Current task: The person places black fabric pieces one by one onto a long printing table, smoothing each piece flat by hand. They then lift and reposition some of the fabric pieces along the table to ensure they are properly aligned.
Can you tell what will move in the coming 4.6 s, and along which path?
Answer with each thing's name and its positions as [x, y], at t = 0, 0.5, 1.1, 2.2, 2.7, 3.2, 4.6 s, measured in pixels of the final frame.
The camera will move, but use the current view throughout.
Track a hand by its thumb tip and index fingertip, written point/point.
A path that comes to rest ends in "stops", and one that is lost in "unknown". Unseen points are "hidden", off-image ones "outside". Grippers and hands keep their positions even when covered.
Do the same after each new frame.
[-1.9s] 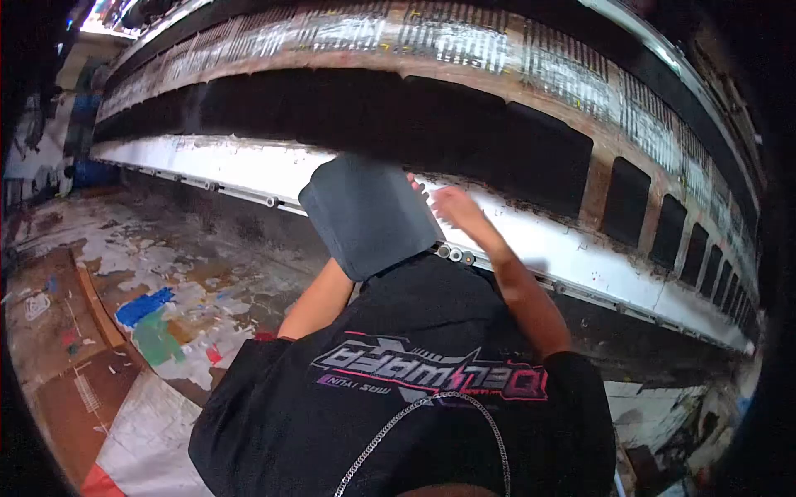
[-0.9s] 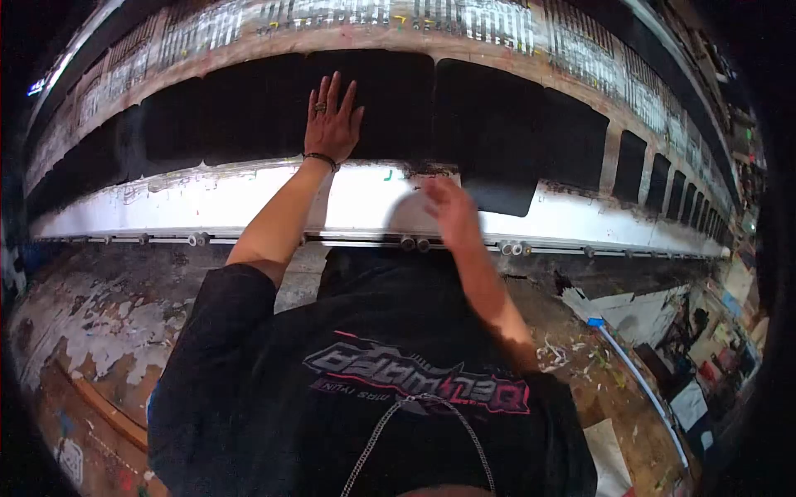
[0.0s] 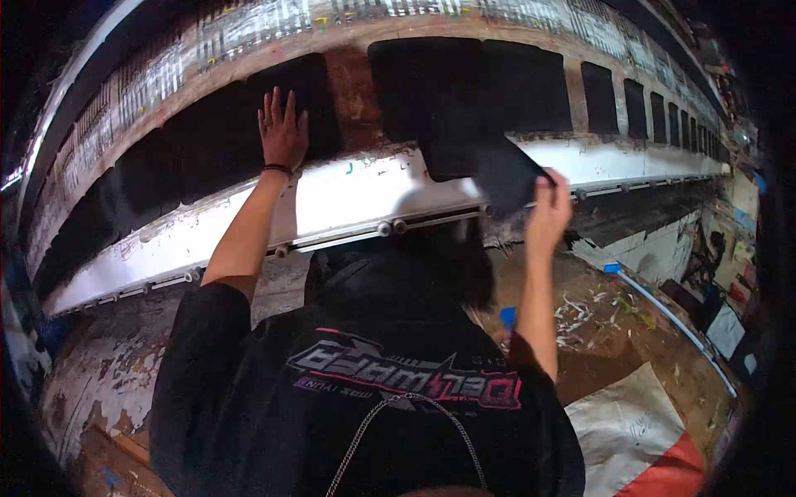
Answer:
stack of black fabric pieces: [453, 134] [453, 134] [464, 133] [473, 130] [466, 196] [469, 201] [503, 195]
black fabric piece: [507, 176] [480, 187] [400, 191] [393, 193] hidden hidden hidden
left hand: [305, 113]/[294, 91] [401, 157]/[437, 167] [372, 193]/[355, 189] [354, 196]/[351, 189] [429, 166]/[437, 163] [452, 160]/[456, 171] [485, 175]/[490, 138]
right hand: [540, 177]/[538, 168] [537, 168]/[534, 158] [477, 151]/[508, 154] [493, 153]/[506, 139] [521, 216]/[514, 185] [506, 229]/[505, 210] [549, 184]/[542, 174]

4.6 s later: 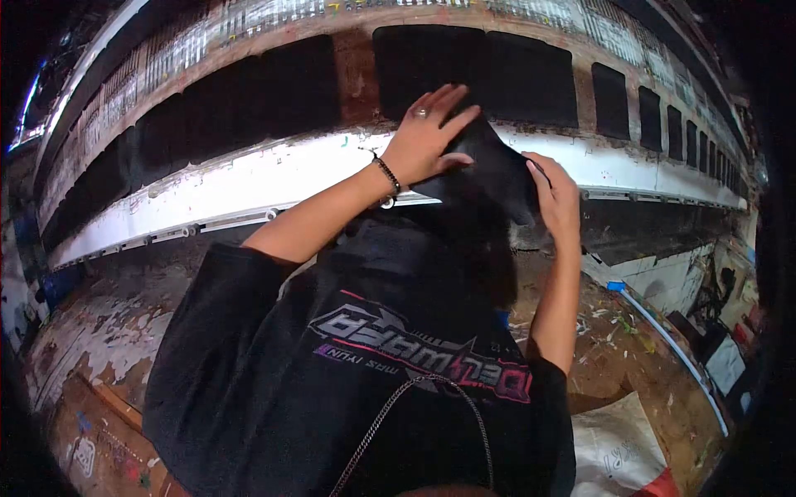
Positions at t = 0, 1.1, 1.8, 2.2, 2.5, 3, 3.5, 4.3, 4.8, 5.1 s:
stack of black fabric pieces: [491, 176] [477, 168] [477, 168] [477, 168] [477, 168] [477, 168] [477, 168] [477, 168] [467, 163] [464, 160]
black fabric piece: [479, 155] [336, 77] [334, 79] stops
left hand: [466, 147]/[470, 109] [308, 81]/[296, 79] [308, 85]/[293, 81] [311, 85]/[292, 79] [311, 86]/[293, 80] [348, 80]/[334, 55] unknown
right hand: [534, 161]/[528, 152] [378, 134]/[379, 119] [371, 142]/[374, 121] [371, 142]/[373, 121] [370, 142]/[371, 121] [376, 134]/[377, 112] [395, 90]/[405, 67] [394, 89]/[409, 66] [504, 150]/[514, 156] [498, 157]/[513, 147]

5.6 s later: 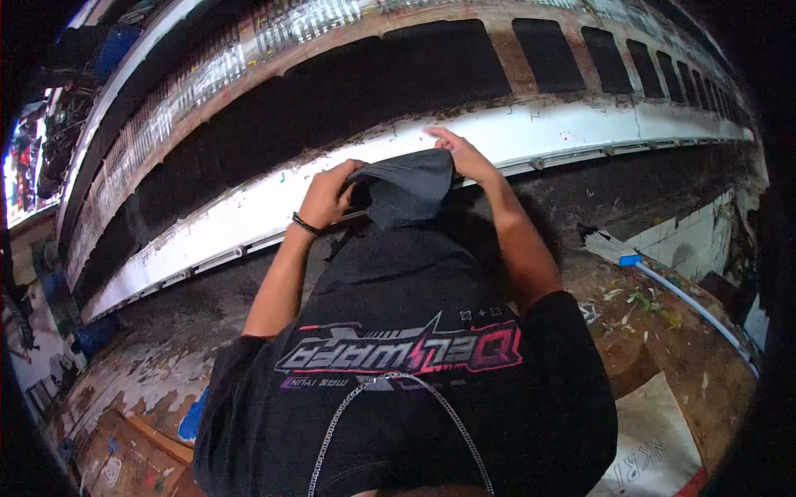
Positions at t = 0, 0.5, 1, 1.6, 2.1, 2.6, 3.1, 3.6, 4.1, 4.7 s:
stack of black fabric pieces: [405, 186] [344, 132] [396, 159] [442, 156] [439, 151] [450, 144] [498, 133] [584, 112] [583, 132] [593, 119]
black fabric piece: hidden hidden [416, 132] [518, 57] [518, 58] [518, 50] stops
black fabric piece: hidden hidden hidden hidden hidden hidden [513, 117] [595, 54] [592, 59] [589, 51]
left hand: [354, 179]/[358, 165] [341, 104]/[384, 94] [409, 94]/[449, 88] [455, 95]/[474, 85] [452, 102]/[470, 89] [468, 84]/[484, 73] [514, 90]/[512, 86] [606, 75]/[603, 70] [607, 92]/[602, 84] [615, 84]/[618, 79]
right hand: [434, 155]/[432, 136] [393, 139]/[389, 131] [469, 117]/[475, 126] [556, 58]/[554, 59] [554, 62]/[552, 62] [558, 57]/[565, 55] [550, 101]/[556, 111] [618, 66]/[614, 70] [612, 67]/[609, 66] [621, 70]/[625, 66]

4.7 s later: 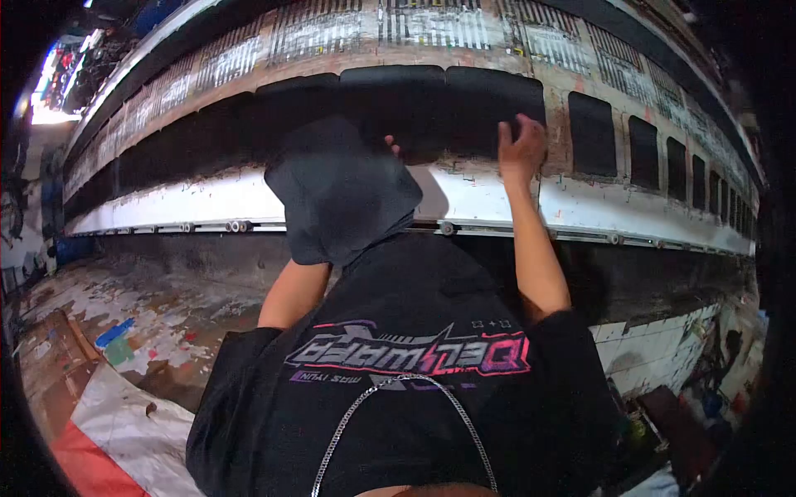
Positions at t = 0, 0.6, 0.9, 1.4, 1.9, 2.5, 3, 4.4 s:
stack of black fabric pieces: [341, 190] [415, 191] [498, 183] [538, 188] [519, 197] [545, 199] [606, 197] [641, 203]
black fabric piece: hidden [460, 151] [576, 126] [574, 129] [573, 129] [578, 121] stops
black fabric piece: hidden hidden hidden hidden hidden [538, 175] [635, 144] [632, 143]
left hand: [345, 149]/[385, 138] [426, 137]/[458, 132] [507, 141]/[523, 134] [542, 154]/[547, 144] [520, 162]/[534, 152] [554, 159]/[569, 156] [615, 167]/[616, 162] [651, 177]/[653, 173]
right hand: [497, 125]/[513, 120] [505, 154]/[509, 165] [602, 140]/[597, 143] [593, 143]/[591, 144] [589, 141]/[588, 142] [574, 180]/[575, 182] [651, 155]/[647, 154] [651, 192]/[648, 195]

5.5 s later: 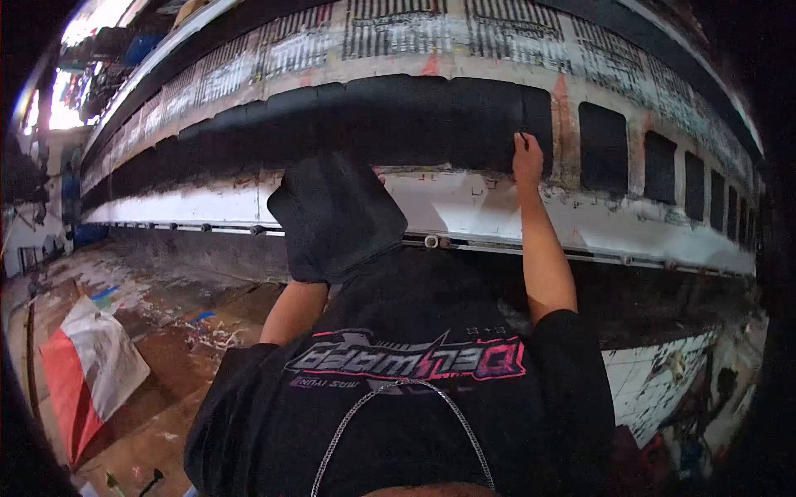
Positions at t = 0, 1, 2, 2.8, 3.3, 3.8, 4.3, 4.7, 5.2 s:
stack of black fabric pieces: [336, 215] [446, 199] [505, 217] [584, 218] [625, 223] [626, 225] [651, 223] [670, 231] [693, 241]
black fabric piece: [485, 125] [499, 109] [499, 109] [499, 109] hidden hidden hidden hidden hidden
black fabric piece: hidden [511, 155] [578, 142] [612, 136] [612, 136] [612, 136] hidden hidden hidden
black fabric piece: hidden hidden hidden [620, 170] [648, 165] [646, 163] stops
black fabric piece: hidden hidden hidden hidden hidden hidden [616, 193] [664, 195] [677, 180]
left hand: [350, 187]/[364, 168] [460, 162]/[481, 152] [514, 180]/[532, 169] [592, 177]/[606, 175] [633, 189]/[634, 181] [634, 192]/[635, 183] [661, 186]/[672, 186] [679, 196]/[682, 195] [701, 216]/[695, 206]
right hand: [516, 133]/[521, 134] [551, 160]/[552, 161] [601, 153]/[606, 151] [649, 174]/[643, 171] [665, 176]/[662, 174] [663, 174]/[661, 173] [653, 210]/[650, 213] [694, 207]/[687, 205] [697, 191]/[694, 188]

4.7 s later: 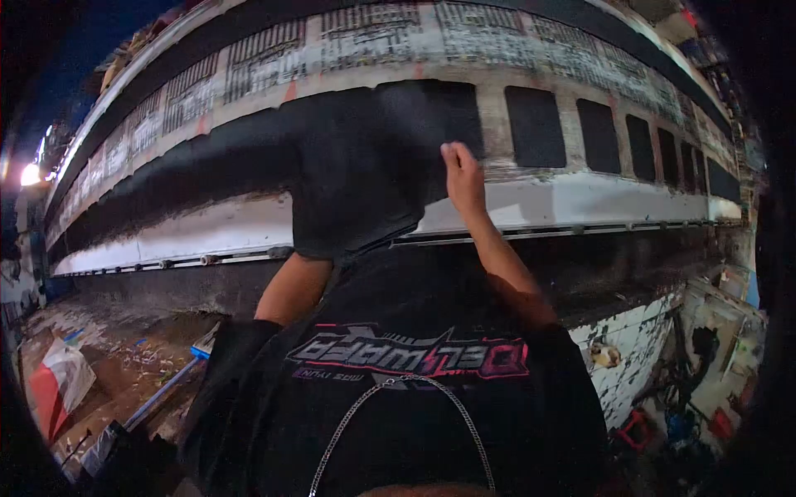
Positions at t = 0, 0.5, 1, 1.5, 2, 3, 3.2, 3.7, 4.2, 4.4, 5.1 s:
stack of black fabric pieces: [352, 196] [428, 194] [427, 215] [408, 232] [462, 197] [550, 202] [563, 203] [567, 201] [581, 187] [596, 183] [647, 189]
black fabric piece: [404, 152] [507, 127] [504, 125] [506, 126] [515, 121] [515, 121] [515, 121] [515, 121] [515, 121] hidden hidden
black fabric piece: hidden hidden hidden hidden [455, 177] [585, 133] [582, 133] [581, 134] [583, 127] stops
black fabric piece: hidden hidden hidden hidden hidden hidden hidden hidden hidden [571, 168] [641, 155]
left hand: [342, 150]/[383, 142] [429, 154]/[445, 145] [430, 174]/[440, 161] [423, 189]/[431, 175] [469, 154]/[494, 145] unknown
right hand: [447, 146]/[448, 149] [540, 130]/[540, 129] [535, 132]/[537, 131] [533, 132]/[538, 130] [497, 177]/[498, 183] [603, 142]/[602, 136] [601, 142]/[599, 138] [600, 143]/[600, 139] [604, 157]/[600, 155] [603, 173]/[598, 179] [658, 161]/[653, 159]

